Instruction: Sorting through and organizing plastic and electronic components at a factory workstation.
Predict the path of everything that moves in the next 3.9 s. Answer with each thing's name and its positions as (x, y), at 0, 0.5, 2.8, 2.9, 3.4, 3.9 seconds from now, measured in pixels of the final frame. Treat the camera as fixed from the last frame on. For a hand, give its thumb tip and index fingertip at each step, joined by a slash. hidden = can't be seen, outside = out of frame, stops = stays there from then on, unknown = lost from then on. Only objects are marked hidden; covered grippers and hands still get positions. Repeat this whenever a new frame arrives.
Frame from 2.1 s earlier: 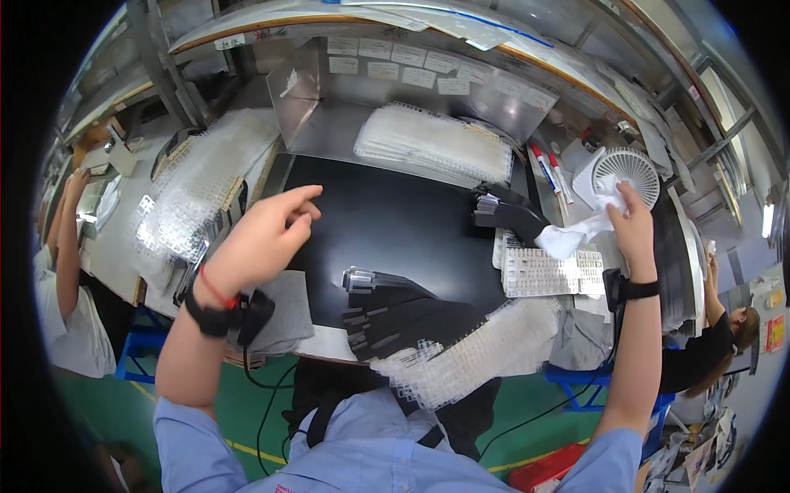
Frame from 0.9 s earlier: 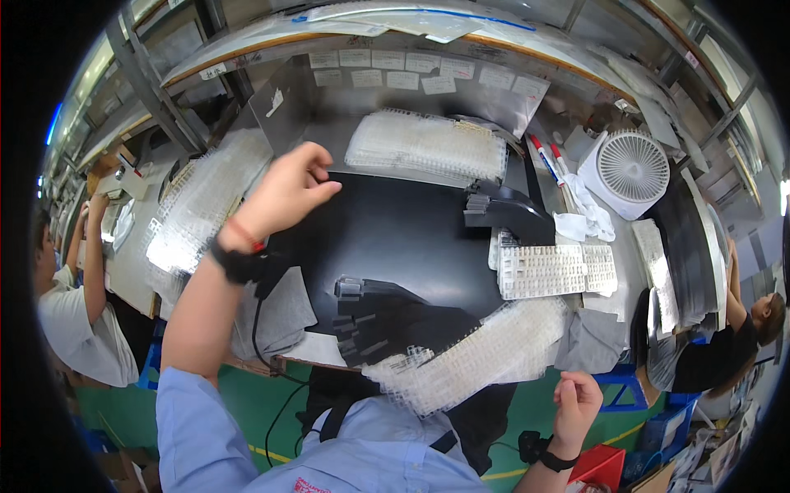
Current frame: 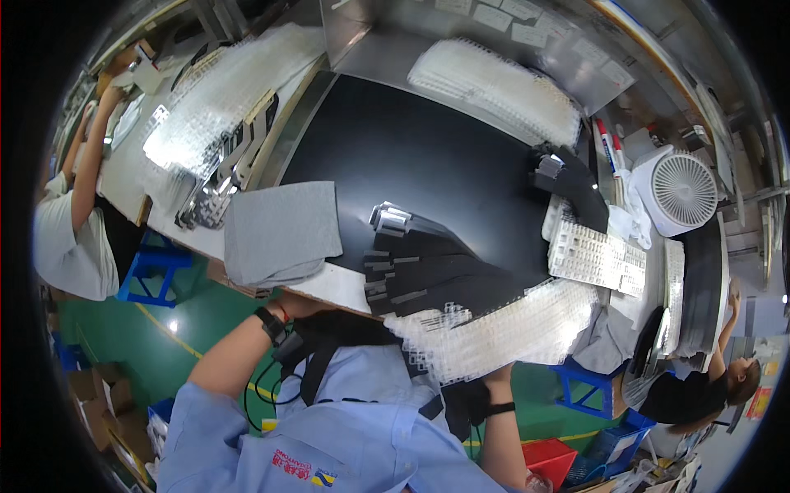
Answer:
left hand: (335, 307)/(339, 284) (335, 330)/(329, 326) (428, 354)/(439, 344) (419, 342)/(432, 330) (421, 344)/(433, 342) (417, 347)/(424, 346)
right hand: (482, 352)/(492, 336) (499, 350)/(501, 335) (490, 356)/(474, 333) stops

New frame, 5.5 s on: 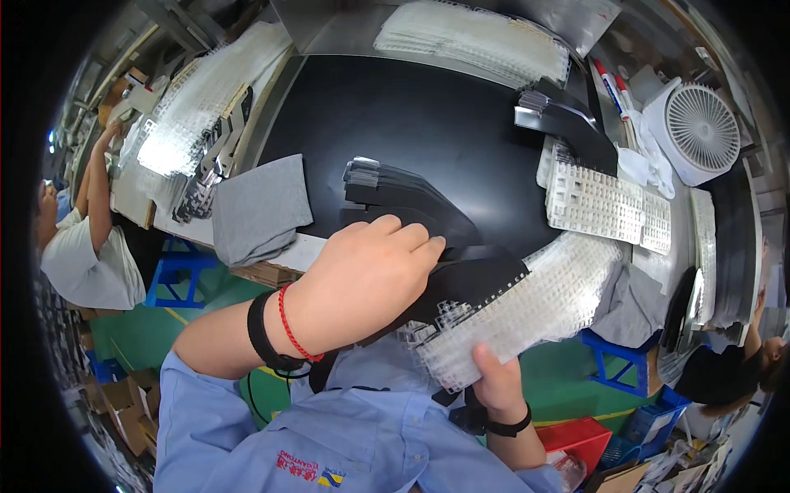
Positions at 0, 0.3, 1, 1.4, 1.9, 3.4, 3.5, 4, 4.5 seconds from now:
left hand: (416, 273)/(437, 246) (417, 272)/(438, 246) (398, 227)/(415, 210) (378, 263)/(394, 248) (408, 235)/(431, 218) (410, 334)/(418, 333) (413, 340)/(420, 337) (411, 338)/(424, 313) (405, 331)/(413, 331)
right hand: (479, 349)/(481, 312) (475, 350)/(471, 319) (474, 352)/(472, 319) (475, 353)/(475, 319) (477, 352)/(480, 319) (490, 342)/(486, 314) (494, 342)/(489, 315) (514, 353)/(500, 318) (494, 337)/(492, 312)

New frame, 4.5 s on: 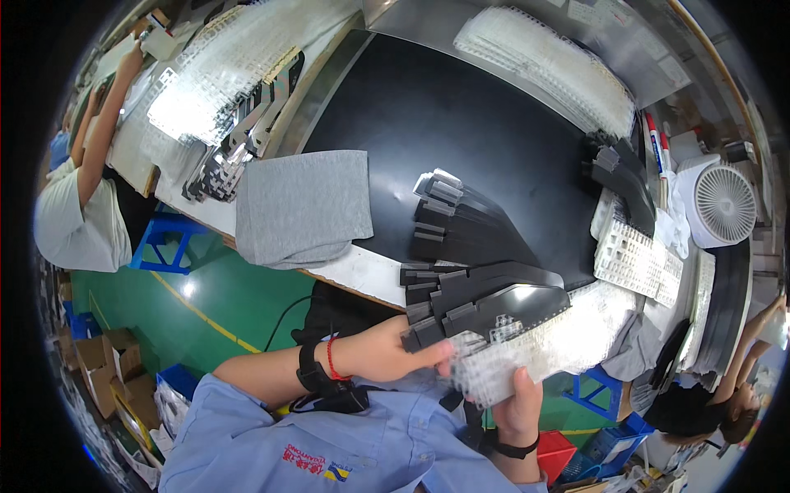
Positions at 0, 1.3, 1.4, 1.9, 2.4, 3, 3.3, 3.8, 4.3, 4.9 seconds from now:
left hand: (447, 355)/(451, 354) (446, 353)/(448, 360) (447, 343)/(451, 351) (451, 360)/(447, 370) (442, 367)/(454, 351) (428, 326)/(441, 343) (438, 347)/(457, 353) (452, 361)/(454, 356) (453, 365)/(461, 346) (443, 348)/(452, 342)
right hand: (524, 365)/(516, 337) (527, 358)/(518, 330) (529, 359)/(521, 330) (528, 359)/(523, 330) (534, 366)/(521, 335) (553, 388)/(536, 343) (539, 374)/(541, 339) (534, 365)/(526, 339) (537, 367)/(521, 342) (560, 377)/(520, 349)

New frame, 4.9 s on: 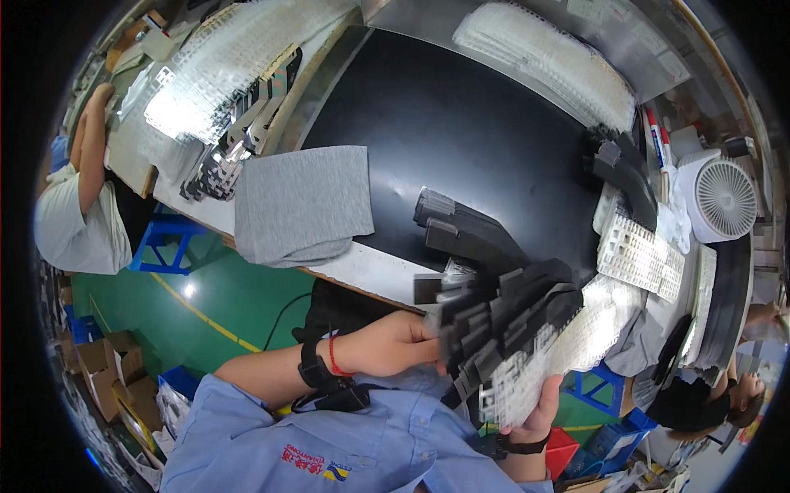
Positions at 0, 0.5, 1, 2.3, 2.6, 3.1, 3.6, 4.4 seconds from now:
left hand: (446, 346)/(455, 339) (444, 366)/(469, 331) (440, 343)/(458, 345) (441, 354)/(463, 335) (446, 356)/(464, 340) (447, 361)/(468, 321) (447, 349)/(455, 353) (437, 348)/(452, 341)
right hand: (564, 373)/(523, 345) (570, 382)/(531, 345) (534, 362)/(522, 338) (545, 378)/(523, 342) (559, 386)/(534, 346) (525, 368)/(517, 342) (563, 397)/(539, 351) (534, 368)/(524, 341)

